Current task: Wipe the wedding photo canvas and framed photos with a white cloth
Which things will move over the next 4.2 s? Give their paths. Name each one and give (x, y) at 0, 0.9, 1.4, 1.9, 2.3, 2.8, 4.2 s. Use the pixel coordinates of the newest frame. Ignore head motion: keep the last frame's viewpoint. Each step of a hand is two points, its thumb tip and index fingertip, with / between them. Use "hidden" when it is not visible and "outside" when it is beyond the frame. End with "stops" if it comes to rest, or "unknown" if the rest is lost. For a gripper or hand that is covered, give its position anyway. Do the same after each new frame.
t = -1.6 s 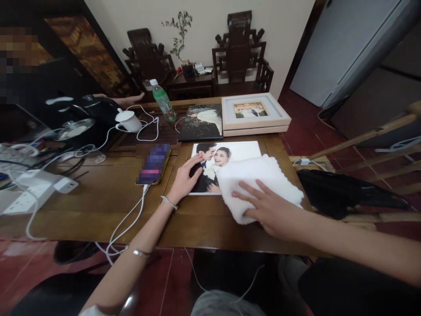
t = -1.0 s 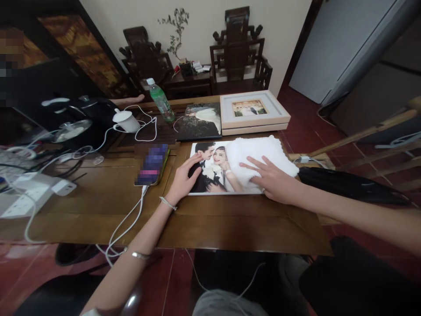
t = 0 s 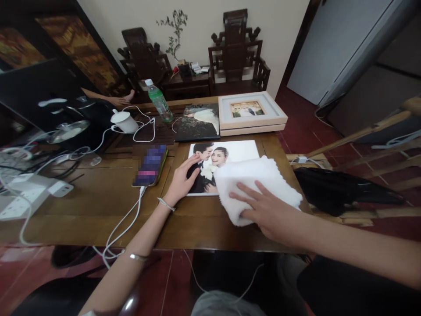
white cloth: (257, 187) (261, 186) (257, 145) (249, 175) (263, 151) (243, 167) (239, 162)
right hand: (261, 221)/(240, 219) (270, 220)/(248, 220) (258, 164)/(242, 160) (259, 203)/(239, 205) (267, 173)/(251, 171) (252, 198)/(234, 193) (238, 183)/(229, 183)

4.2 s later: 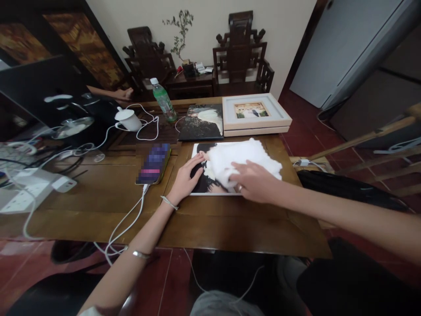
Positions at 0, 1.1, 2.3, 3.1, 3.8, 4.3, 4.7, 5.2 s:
white cloth: (242, 163) (236, 144) (247, 163) (266, 156) (248, 177) (221, 153) (242, 188) (225, 165)
left hand: (203, 168)/(208, 158) (204, 168)/(208, 159) (203, 168)/(208, 159) (203, 168)/(207, 158) (203, 168)/(207, 158) (195, 163)/(198, 151) (199, 164)/(200, 152) (170, 162)/(171, 148)
right hand: (241, 184)/(232, 183) (224, 157)/(216, 156) (243, 183)/(233, 182) (263, 175)/(254, 175) (246, 204)/(235, 202) (214, 177)/(203, 171) (249, 225)/(233, 221) (210, 194)/(203, 186)

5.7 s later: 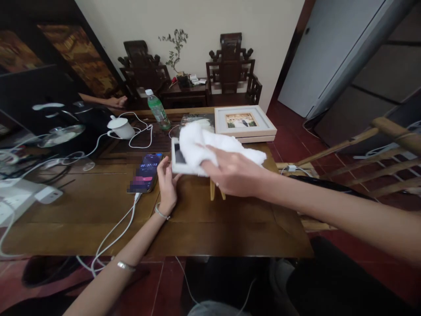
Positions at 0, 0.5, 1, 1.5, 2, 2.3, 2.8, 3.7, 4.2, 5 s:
white cloth: (217, 148) (236, 184) (263, 139) (253, 176) (248, 174) (248, 175) (246, 167) (244, 153) (249, 176) (234, 172)
wedding photo canvas with gold stand: (212, 158) (217, 149) (219, 170) (216, 180) (216, 175) stops
left hand: (169, 166)/(169, 157) (194, 173)/(201, 170) (188, 168)/(189, 166) (192, 172)/(191, 168) (194, 177)/(186, 165) (193, 177)/(186, 168) (197, 177)/(198, 164) stops
right hand: (210, 169)/(198, 163) (224, 148)/(232, 128) (271, 167)/(268, 170) (258, 198)/(244, 202) (242, 196)/(230, 195) (241, 196)/(229, 195) (252, 187)/(236, 189) (245, 169)/(229, 168) (251, 197)/(233, 197) (231, 189)/(211, 184)

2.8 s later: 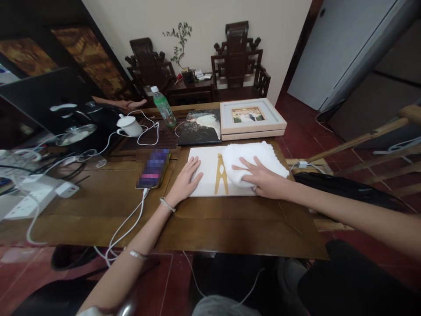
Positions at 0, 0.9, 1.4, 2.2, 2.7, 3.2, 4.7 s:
white cloth: (253, 163) (251, 149) (257, 173) (241, 168) (239, 193) (234, 158) (227, 156)
right hand: (259, 184)/(243, 186) (252, 166)/(236, 164) (259, 194)/(240, 194) (237, 186)/(217, 181) (230, 228)/(215, 220) (230, 178)/(216, 174) (222, 173)/(208, 170)

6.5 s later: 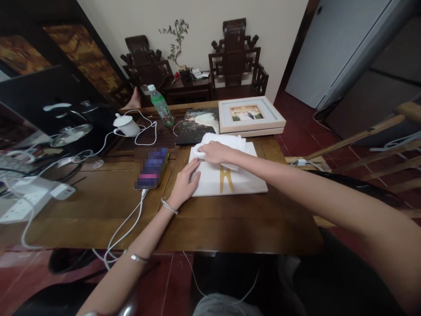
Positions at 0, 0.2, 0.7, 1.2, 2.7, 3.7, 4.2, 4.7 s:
white cloth: (222, 148) (209, 146) (255, 144) (267, 177) (255, 149) (257, 155) (263, 183) (260, 160)
right hand: (206, 156)/(201, 156) (199, 151)/(192, 152) (250, 148)/(237, 145) (277, 193)/(266, 200) (257, 166)/(242, 165) (262, 169)/(251, 173) (269, 202)/(257, 210) (261, 181)/(247, 179)

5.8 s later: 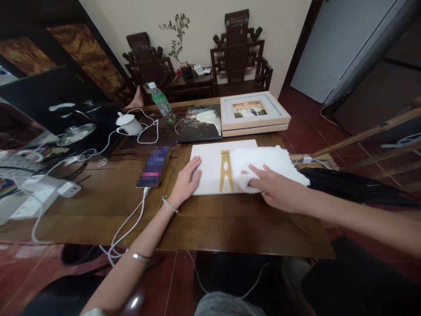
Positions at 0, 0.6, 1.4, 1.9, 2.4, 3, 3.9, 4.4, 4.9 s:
white cloth: (266, 168) (264, 160) (263, 166) (264, 177) (264, 176) (264, 162) (265, 173) (264, 170) (266, 184)
right hand: (269, 192)/(250, 193) (269, 181)/(252, 181) (269, 186)/(252, 185) (261, 205)/(242, 198) (257, 205)/(241, 197) (265, 186)/(248, 184) (266, 201)/(248, 197) (274, 190)/(255, 191) (269, 213)/(251, 210)

